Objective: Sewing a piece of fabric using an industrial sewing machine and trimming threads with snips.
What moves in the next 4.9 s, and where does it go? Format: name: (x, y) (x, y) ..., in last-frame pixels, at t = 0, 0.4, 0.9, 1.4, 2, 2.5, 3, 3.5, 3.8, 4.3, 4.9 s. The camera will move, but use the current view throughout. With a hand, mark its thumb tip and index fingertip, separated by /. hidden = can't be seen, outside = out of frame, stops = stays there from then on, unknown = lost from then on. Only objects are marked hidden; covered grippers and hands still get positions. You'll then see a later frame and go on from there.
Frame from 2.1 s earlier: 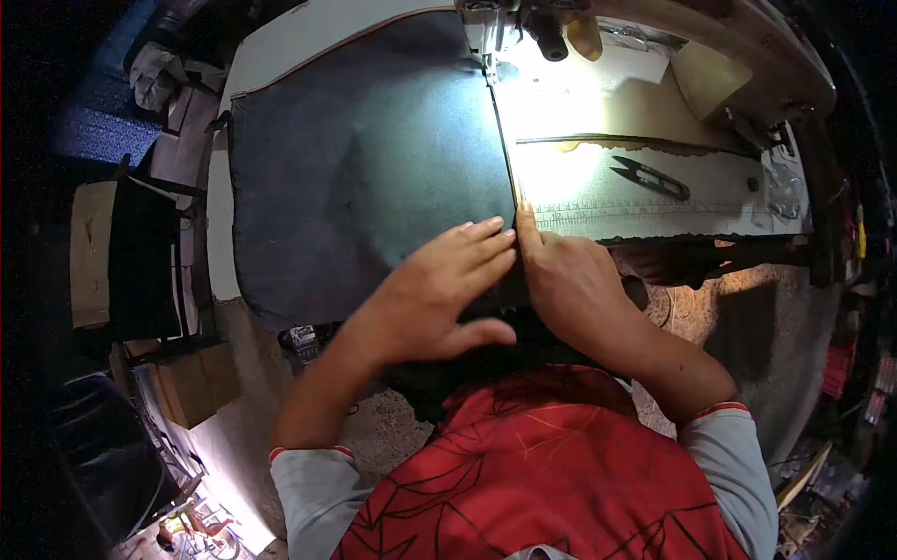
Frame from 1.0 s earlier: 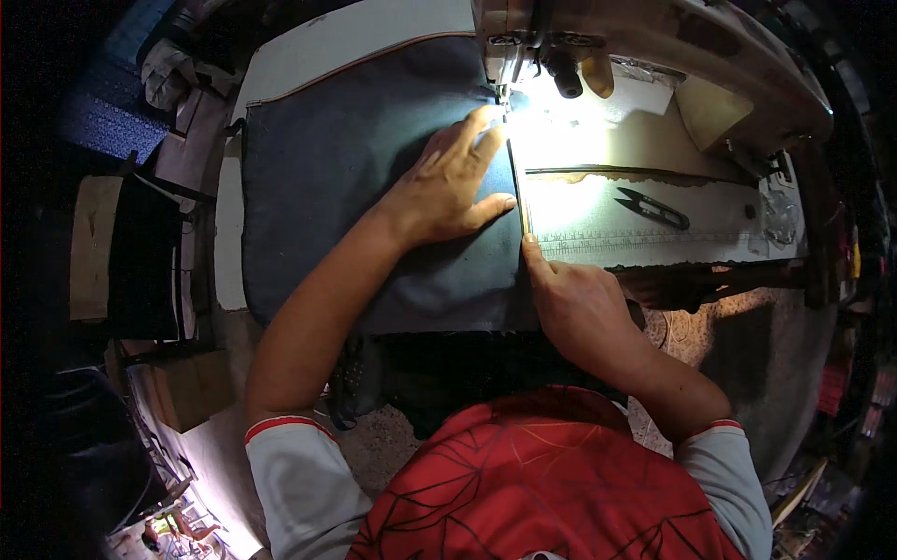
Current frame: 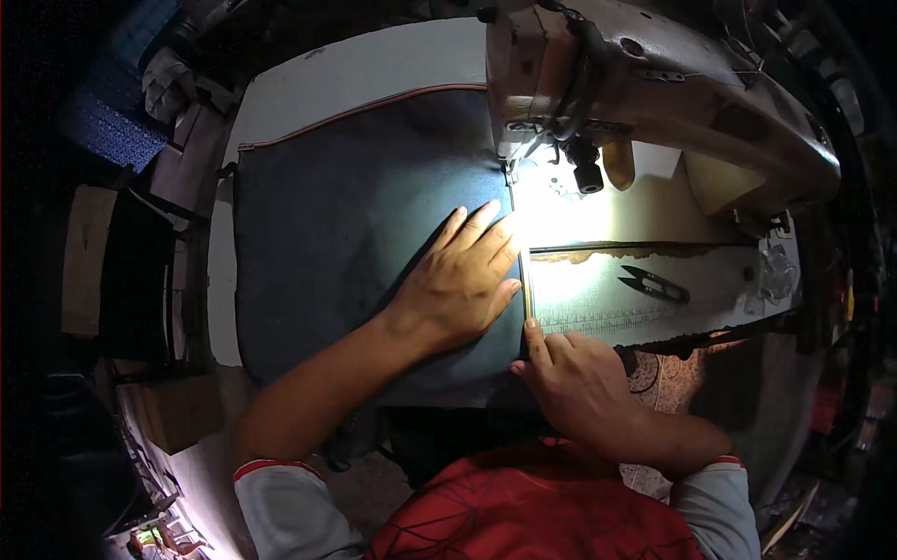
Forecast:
dark blue-grey fabric panel: (371, 245) (370, 232) (370, 222) (370, 201) (368, 180) (367, 168) (365, 178) (373, 176) (382, 176) stops
striped binding tape: (528, 301) (526, 280) (526, 269) (544, 346) (552, 332) (552, 328) (540, 268) (558, 300) (552, 288) (545, 284) (551, 295)
left hand: (512, 287)/(520, 236) (510, 261)/(519, 214) (506, 274)/(514, 239) (500, 264)/(514, 230) (493, 243)/(510, 214) (484, 235)/(500, 202) (509, 300)/(507, 244) (509, 295)/(506, 245) (508, 288)/(512, 242) (502, 244)/(527, 218) (514, 267)/(535, 233)
right hand: (515, 372)/(531, 325) (517, 346)/(527, 303) (520, 329)/(527, 292) (523, 293)/(523, 256) (518, 257)/(520, 230) (512, 241)/(515, 212) (541, 286)/(539, 251) (569, 284)/(554, 253) (568, 294)/(551, 257) (568, 299)/(551, 251) (569, 298)/(550, 248)

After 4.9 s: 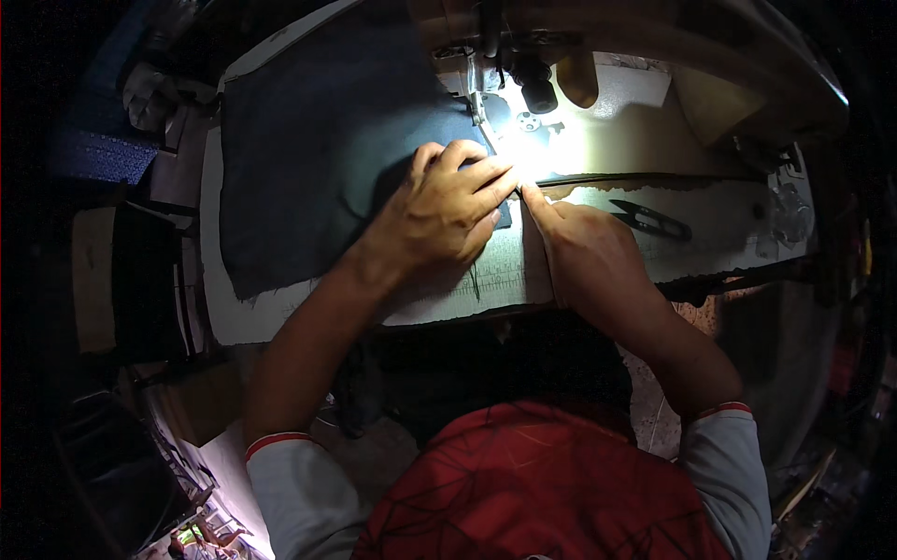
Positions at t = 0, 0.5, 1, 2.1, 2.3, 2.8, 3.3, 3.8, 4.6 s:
dark blue-grey fabric panel: (343, 137) (341, 138) (343, 144) (334, 150) (333, 151) (336, 157) (336, 161) (335, 154) (331, 142)
striped binding tape: (535, 238) (532, 211) (537, 235) (521, 251) (522, 254) (516, 255) (516, 254) (513, 248) (502, 214)
left hand: (491, 211)/(511, 173) (494, 211)/(513, 170) (502, 240)/(529, 208) (479, 224)/(486, 207) (482, 224)/(486, 218) (483, 231)/(489, 221) (483, 242)/(496, 217) (477, 241)/(496, 218) (475, 220)/(490, 183)
right hand: (556, 240)/(530, 188) (565, 259)/(544, 214) (567, 266)/(542, 221) (533, 268)/(516, 221) (532, 274)/(513, 221) (525, 278)/(508, 229) (524, 278)/(511, 229) (527, 273)/(513, 217) (533, 276)/(510, 226)

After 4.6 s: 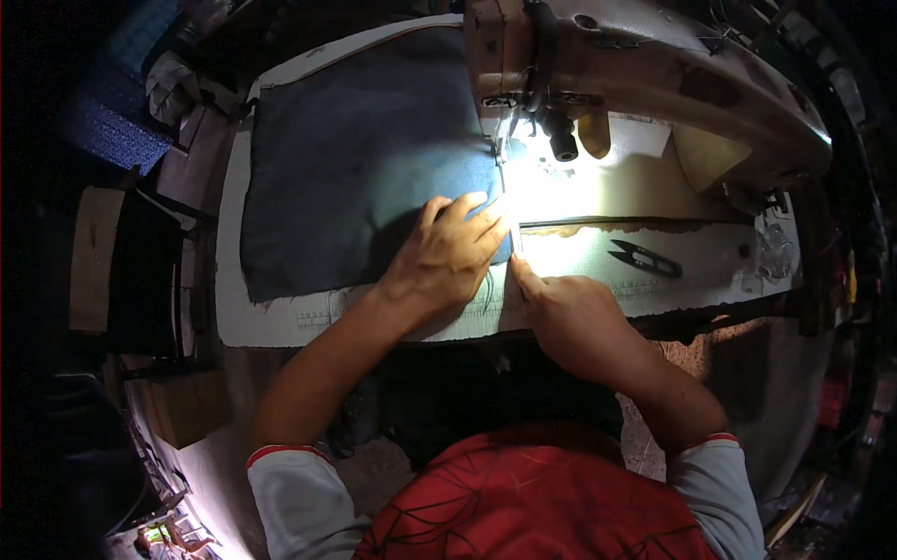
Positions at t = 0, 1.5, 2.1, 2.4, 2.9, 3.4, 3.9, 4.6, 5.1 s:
dark blue-grey fabric panel: (367, 165) (369, 142) (369, 119) (368, 114) (371, 106) (368, 112) (369, 113) (371, 104) (366, 102)
striped binding tape: (516, 249) (525, 267) (552, 295) (555, 292) (546, 276) (546, 276) (563, 311) stops
left hand: (491, 253)/(507, 220) (482, 228)/(504, 201) (470, 196)/(490, 175) (470, 184)/(486, 165) (468, 174)/(483, 155) (471, 178)/(487, 155) (469, 182)/(494, 159) (472, 175)/(488, 157) (469, 172)/(485, 157)
right hand: (540, 307)/(522, 260) (535, 277)/(518, 229) (528, 228)/(509, 194) (527, 218)/(509, 187) (517, 218)/(514, 182) (518, 217)/(517, 185) (523, 215)/(519, 184) (518, 209)/(518, 191) (521, 202)/(516, 190)

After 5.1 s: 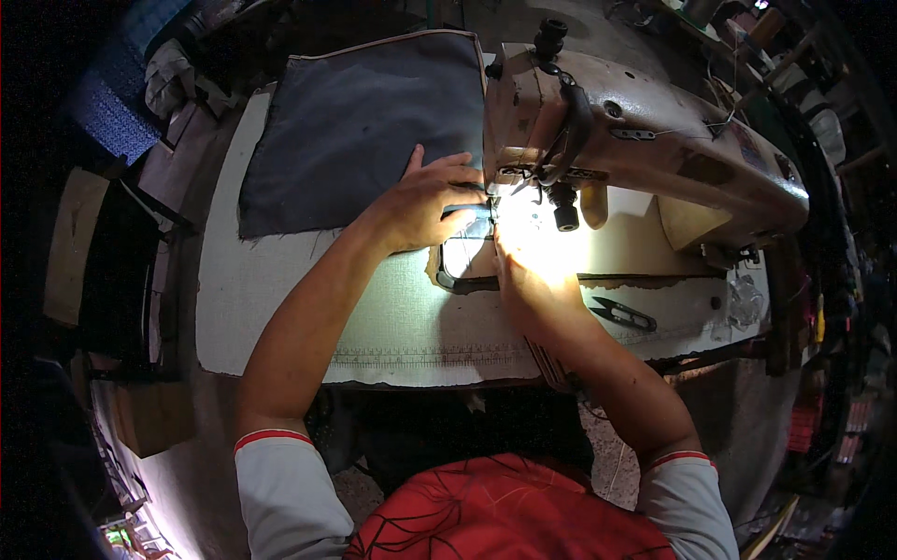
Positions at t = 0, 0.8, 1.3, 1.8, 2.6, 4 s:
dark blue-grey fabric panel: (367, 134) (376, 133) (372, 132) (370, 130) (359, 134) (306, 247)
striped binding tape: (544, 361) (529, 306) (529, 306) (529, 306) (529, 306) (541, 312)
left hand: (461, 217)/(477, 203) (487, 206)/(502, 193) (488, 205)/(506, 183) (482, 209)/(496, 195) (432, 171)/(434, 127) (469, 211)/(457, 209)
right hand: (510, 252)/(506, 240) (814, 181)/(814, 178) (812, 209)/(808, 195) (809, 205)/(806, 192) (611, 333)/(617, 302) (514, 236)/(502, 219)

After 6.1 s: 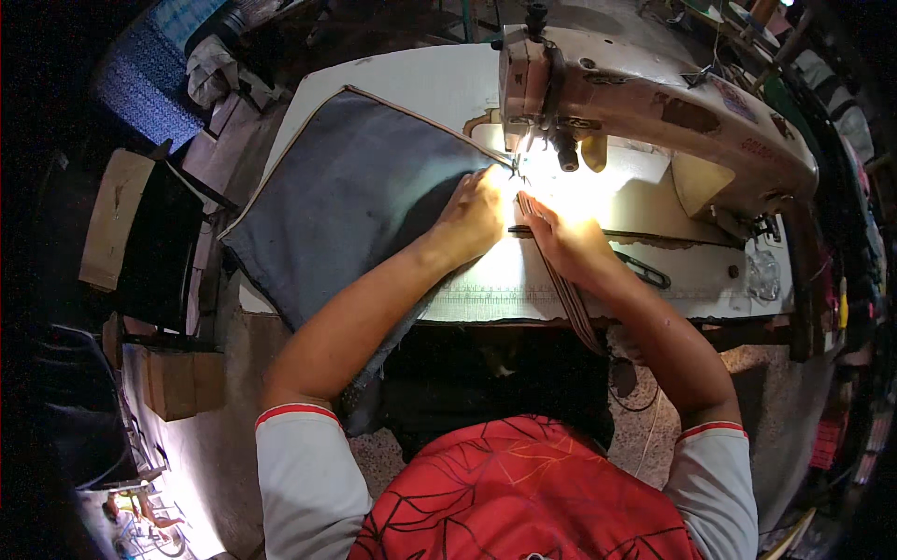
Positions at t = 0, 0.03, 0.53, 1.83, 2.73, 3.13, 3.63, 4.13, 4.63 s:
striped binding tape: (563, 287) (563, 287) (568, 297) (548, 258) stops
black thread snips: (642, 270) (642, 270) (642, 270) hidden (531, 184) stops
left hand: (507, 202)/(515, 189) (507, 201)/(516, 188) (502, 203)/(511, 194) (499, 220)/(506, 202) (502, 216)/(510, 198) (502, 217)/(505, 201) (507, 214)/(509, 202) (508, 212)/(510, 202) (506, 220)/(508, 208)
right hand: (526, 218)/(518, 195) (527, 217)/(518, 194) (526, 217)/(519, 193) (596, 248)/(606, 218) (545, 200)/(547, 191) (542, 199)/(545, 189) (540, 200)/(546, 190) stops

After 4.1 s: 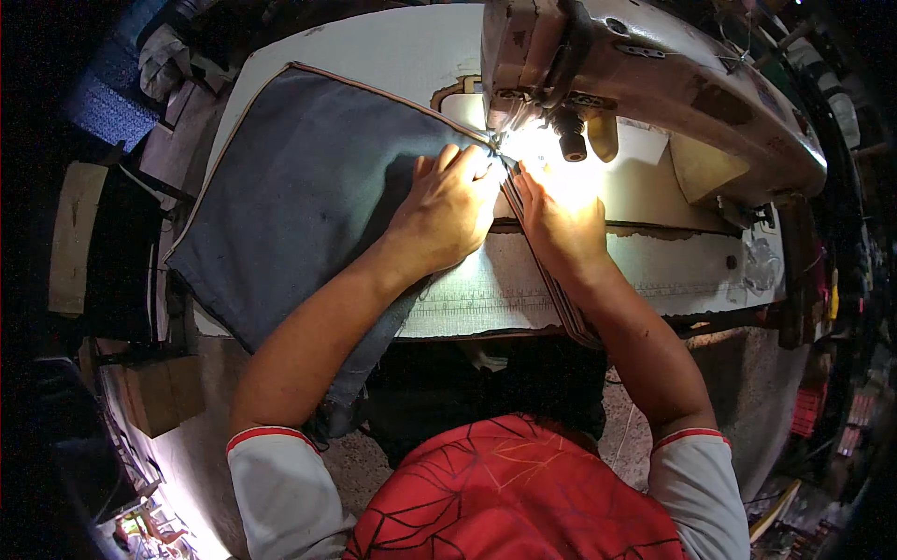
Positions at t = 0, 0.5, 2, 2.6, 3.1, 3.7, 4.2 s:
striped binding tape: (549, 280) (549, 280) (549, 280) (558, 300) (553, 292) (555, 283) (555, 284)
black thread snips: (514, 167) (517, 170) (604, 214) stops
right hand: (520, 179)/(525, 175) (522, 185)/(528, 178) (517, 178)/(519, 154) (507, 182)/(501, 164) (509, 191)/(501, 172) stops

